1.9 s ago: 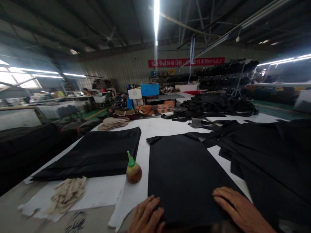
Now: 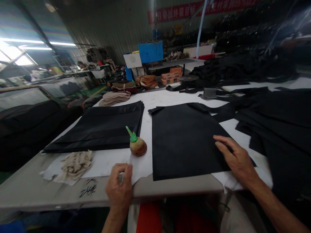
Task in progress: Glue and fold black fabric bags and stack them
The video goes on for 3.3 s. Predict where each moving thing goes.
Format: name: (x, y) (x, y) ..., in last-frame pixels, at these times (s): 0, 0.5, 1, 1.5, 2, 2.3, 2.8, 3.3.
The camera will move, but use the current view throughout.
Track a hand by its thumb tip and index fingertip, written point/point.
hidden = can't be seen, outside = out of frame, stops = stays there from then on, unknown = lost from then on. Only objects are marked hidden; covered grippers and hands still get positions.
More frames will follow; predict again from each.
glue bottle with green nozzle: (138, 146) (139, 145) (214, 185) (226, 192) (210, 195) (205, 193) (207, 192) (225, 193)
left hand: (134, 163)/(133, 165) (142, 149)/(133, 142) (220, 217)/(201, 177) (164, 159)/(167, 157) (168, 165)/(169, 158) stops
right hand: (217, 144)/(213, 139) (225, 178)/(219, 175) (225, 192)/(211, 170) (227, 196)/(224, 174) (206, 201)/(208, 179) (201, 200)/(205, 180) (202, 194)/(205, 178) (220, 198)/(222, 181)

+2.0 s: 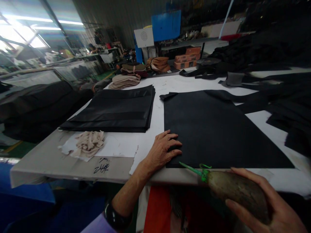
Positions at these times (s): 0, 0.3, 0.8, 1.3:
glue bottle with green nozzle: (234, 191) (228, 188) (231, 188) (254, 191)
right hand: (230, 197)/(232, 174) (224, 195)/(228, 174) (226, 189)/(229, 173) (248, 196)/(251, 177)

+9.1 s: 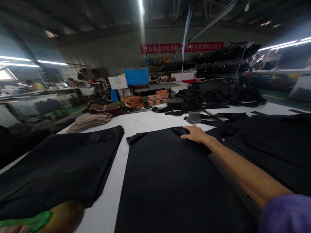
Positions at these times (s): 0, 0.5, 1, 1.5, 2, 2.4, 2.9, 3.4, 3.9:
black fabric strip: (194, 137) (198, 146) (208, 166) (211, 169) (212, 173) (211, 172) (210, 173) (211, 172) (208, 172)
right hand: (182, 134)/(184, 128) (204, 154)/(204, 151) (239, 200)/(234, 197) (243, 210)/(235, 208) (267, 228)/(258, 225) (268, 226)/(257, 224) (267, 227)/(256, 222) (277, 232)/(254, 218) outside/(246, 228)

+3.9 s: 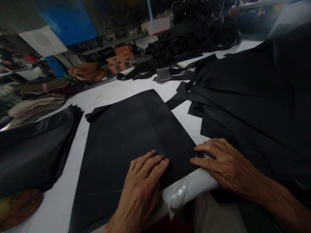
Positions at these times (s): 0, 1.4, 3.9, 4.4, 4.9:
black fabric strip: (96, 113) (96, 113) (70, 102) (80, 119) (88, 125)
left hand: (155, 175)/(171, 163) (171, 188)/(180, 177) unknown
right hand: (207, 162)/(191, 161) (204, 178)/(189, 169) (59, 79)/(77, 87) (85, 123)/(81, 112) (96, 128)/(96, 130)

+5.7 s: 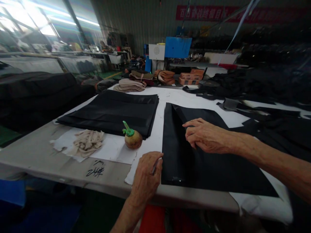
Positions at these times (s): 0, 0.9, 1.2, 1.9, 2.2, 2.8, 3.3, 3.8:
black fabric strip: (183, 139) (184, 143) (184, 147) (179, 148) stops
left hand: (159, 161)/(163, 156) (189, 159)/(182, 148) (164, 156)/(161, 145) (163, 166)/(172, 161) (169, 170)/(182, 166) (175, 169)/(181, 164) stops
right hand: (195, 142)/(194, 149) (189, 156)/(187, 143) (191, 163)/(190, 160) (186, 165)/(188, 163) (187, 168)/(189, 167) (189, 168)/(190, 168) (189, 168)/(189, 168) (193, 169)/(189, 171)

